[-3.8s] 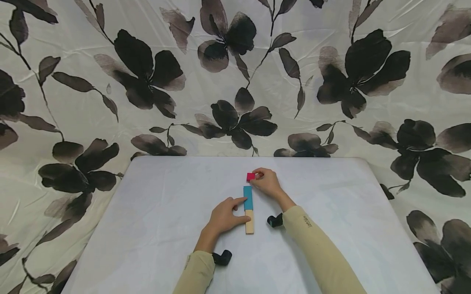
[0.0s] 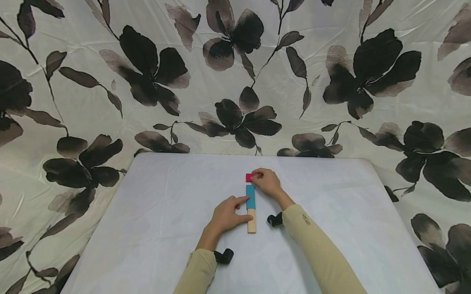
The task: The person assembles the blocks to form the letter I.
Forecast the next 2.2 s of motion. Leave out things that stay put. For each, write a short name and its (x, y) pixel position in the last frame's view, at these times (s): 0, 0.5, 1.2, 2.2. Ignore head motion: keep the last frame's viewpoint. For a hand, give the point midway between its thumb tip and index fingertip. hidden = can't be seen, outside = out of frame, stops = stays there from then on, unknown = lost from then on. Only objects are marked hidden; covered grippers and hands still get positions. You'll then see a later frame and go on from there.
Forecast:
right hand: (245, 175) (246, 172) (253, 169) (260, 159)

